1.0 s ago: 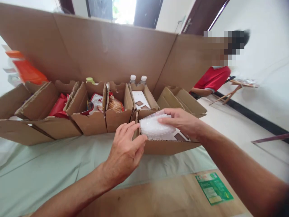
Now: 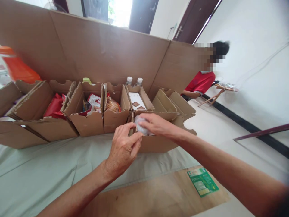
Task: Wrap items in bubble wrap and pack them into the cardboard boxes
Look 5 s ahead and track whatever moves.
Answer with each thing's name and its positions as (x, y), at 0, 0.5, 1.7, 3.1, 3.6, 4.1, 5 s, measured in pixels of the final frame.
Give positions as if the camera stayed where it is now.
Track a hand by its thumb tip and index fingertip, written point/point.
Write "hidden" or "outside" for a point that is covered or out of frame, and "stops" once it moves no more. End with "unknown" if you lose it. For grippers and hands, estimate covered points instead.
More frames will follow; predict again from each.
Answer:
folded bubble wrap: (141, 125) hidden (107, 184) (153, 140) (142, 138) (178, 125) (169, 113)
cardboard box holding a white carton: (162, 135) (162, 135) (129, 177) (177, 168) (172, 171) (194, 158) (180, 136)
right hand: (140, 122)/(141, 126) (137, 133)/(142, 135) (154, 180)/(155, 161) (176, 195)/(203, 173) unknown

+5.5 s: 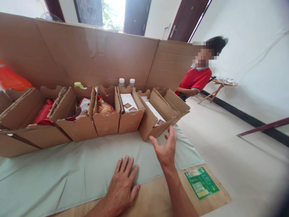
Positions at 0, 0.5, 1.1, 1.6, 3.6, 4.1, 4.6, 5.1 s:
cardboard box holding a white carton: (130, 109) (130, 109) (131, 110) (134, 160) (148, 153) stops
left hand: (135, 184)/(138, 166) (135, 183)/(139, 166) (135, 184)/(139, 165) outside unknown
right hand: (150, 134)/(167, 124) (144, 138)/(148, 126) (136, 120)/(133, 120) outside (105, 181)/(118, 170) (205, 159)/(193, 150) unknown

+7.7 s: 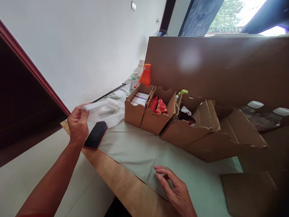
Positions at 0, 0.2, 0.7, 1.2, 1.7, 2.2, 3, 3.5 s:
bubble wrap pouch: (103, 113) (108, 150) outside outside outside outside outside (191, 214)
left hand: (89, 107)/(91, 104) (97, 123)/(97, 120) outside/(181, 205) outside/(160, 187) outside/(155, 212) outside outside (162, 214)/(167, 197)
right hand: (158, 174)/(154, 174) (162, 181)/(162, 158) (207, 207)/(200, 192) outside/(176, 204) outside/(175, 210) outside/(172, 213) outside (185, 210)/(190, 190)

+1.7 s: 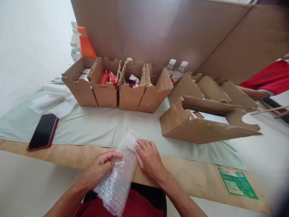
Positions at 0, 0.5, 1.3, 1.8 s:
bubble wrap pouch: (120, 172) (120, 174) (133, 162) (137, 144)
left hand: (118, 164)/(120, 158) (116, 168)/(118, 165) (123, 159)/(126, 157) (123, 156)/(126, 144)
right hand: (138, 151)/(134, 149) (137, 153)/(133, 152) (142, 194)/(129, 183) (139, 145)/(141, 132)

